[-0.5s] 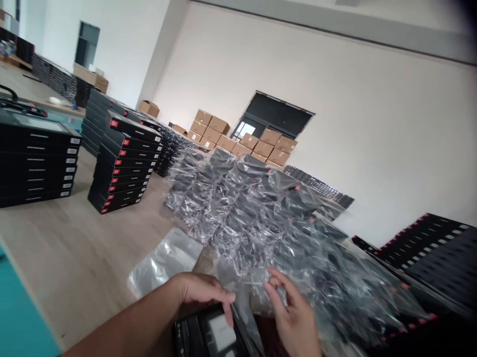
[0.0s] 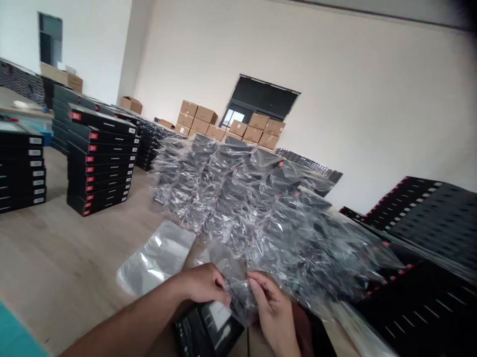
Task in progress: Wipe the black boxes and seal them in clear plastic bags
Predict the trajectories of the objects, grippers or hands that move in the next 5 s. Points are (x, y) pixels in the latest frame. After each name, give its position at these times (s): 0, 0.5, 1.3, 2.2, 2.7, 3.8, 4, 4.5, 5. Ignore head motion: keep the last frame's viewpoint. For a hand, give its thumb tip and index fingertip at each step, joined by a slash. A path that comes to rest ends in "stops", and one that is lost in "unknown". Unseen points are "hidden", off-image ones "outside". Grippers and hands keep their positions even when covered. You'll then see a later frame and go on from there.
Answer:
black product box: (210, 325) (214, 299) (206, 309) (216, 317) (212, 322) (210, 320) (207, 326) (209, 316) (211, 311)
clear plastic bag: (233, 280) (241, 270) (239, 269) (241, 270) (238, 274) (258, 283) (236, 277) (232, 269) (235, 270)
left hand: (231, 304)/(226, 302) (227, 268)/(225, 265) (214, 285)/(221, 258) (231, 307)/(232, 281) (228, 313)/(235, 272) (223, 308)/(230, 277) (223, 319)/(229, 284) (225, 295)/(232, 275) (221, 280)/(232, 270)
right hand: (252, 281)/(248, 275) (256, 281)/(257, 270) (258, 279)/(255, 275) (261, 278)/(262, 271) (258, 277)/(253, 274) (288, 286)/(286, 281) (250, 281)/(243, 281) (245, 281)/(238, 277) (250, 284)/(249, 284)

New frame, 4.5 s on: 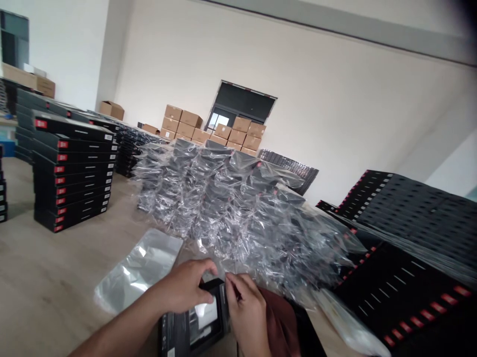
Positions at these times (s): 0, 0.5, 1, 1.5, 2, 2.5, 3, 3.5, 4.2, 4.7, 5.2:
black product box: (195, 321) (198, 316) (201, 304) (209, 296) (202, 291) (201, 307) (207, 299) (208, 296) (218, 295) (219, 300) (221, 295)
clear plastic bag: (218, 270) (222, 271) (226, 263) (231, 258) (225, 256) (230, 265) (230, 259) (228, 255) (232, 258) (227, 272) (222, 284)
left hand: (210, 297)/(218, 276) (208, 282)/(218, 271) (207, 265)/(215, 253) (210, 259)/(215, 245) (205, 256)/(209, 244) (209, 273)/(218, 261) (210, 263)/(215, 250) (208, 262)/(213, 251) (215, 269)/(215, 255) (210, 296)/(209, 275) (199, 319)/(206, 297)
right hand: (231, 280)/(223, 277) (237, 283)/(236, 283) (237, 274)/(238, 282) (239, 279)/(237, 282) (243, 275)/(240, 277) (243, 275)/(247, 274) (245, 277)/(243, 280) (245, 279)/(243, 278) (246, 280)/(249, 268) (238, 302)/(234, 283) (229, 306)/(227, 279)

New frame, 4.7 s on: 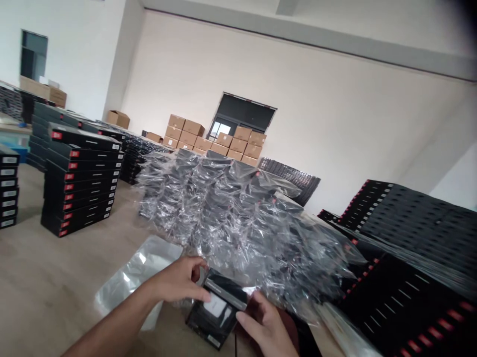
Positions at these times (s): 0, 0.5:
clear plastic bag: (226, 280) (220, 293)
left hand: (208, 303)/(208, 283) (197, 328)/(204, 306)
right hand: (236, 310)/(233, 292) (227, 315)/(226, 288)

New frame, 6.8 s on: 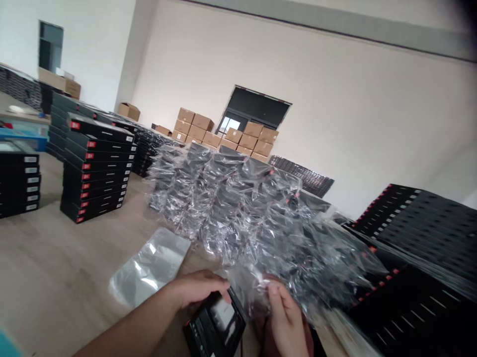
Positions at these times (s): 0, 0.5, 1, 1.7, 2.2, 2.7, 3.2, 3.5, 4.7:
black product box: (216, 323) (212, 312) (210, 316) (208, 320) (211, 324) (211, 320) (211, 317) (209, 317) (209, 323)
clear plastic bag: (250, 290) (233, 288) (259, 299) (232, 284) (232, 275) (233, 272) (232, 271) (232, 271) (236, 280)
left hand: (231, 282)/(231, 300) (227, 279)/(219, 284) unknown
right hand: (268, 284)/(260, 281) (244, 290)/(239, 296) (285, 286)/(282, 286) (239, 285)/(234, 282) (239, 280)/(242, 285) (244, 280)/(241, 278) (239, 283)/(239, 286) (240, 285)/(236, 286) (242, 292)/(247, 279)

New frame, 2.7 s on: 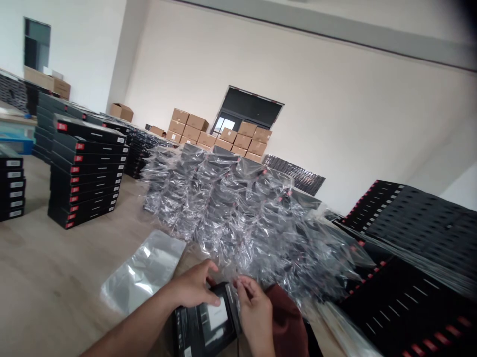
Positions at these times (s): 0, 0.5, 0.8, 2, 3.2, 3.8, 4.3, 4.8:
black product box: (206, 321) (205, 318) (204, 318) (204, 324) (211, 303) (212, 298) (222, 293) (224, 294)
clear plastic bag: (227, 272) (227, 271) (227, 271) (230, 280) (234, 267) (232, 260) (234, 260) (233, 267)
left hand: (219, 307)/(219, 273) (217, 299)/(221, 271) (215, 291)/(223, 272) (214, 299)/(223, 288) (215, 271)/(220, 255) (213, 266)/(215, 255) (219, 271)/(219, 259) (216, 294)/(219, 274)
right hand: (238, 279)/(236, 277) (234, 282)/(234, 285) (234, 285)/(230, 286) (237, 291)/(241, 278) (248, 283)/(246, 286) (245, 281)/(244, 283) (243, 286)/(243, 273) (238, 293)/(236, 278)

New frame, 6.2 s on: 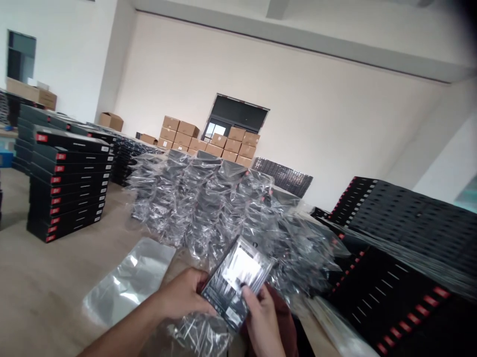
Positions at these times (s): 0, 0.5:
black product box: (237, 282) (330, 204)
clear plastic bag: (233, 290) (325, 223)
clear plastic bag: (186, 339) (215, 313)
left hand: (219, 319)/(220, 303) (323, 230)/(313, 229)
right hand: (242, 286)/(241, 275) (238, 294)/(230, 287)

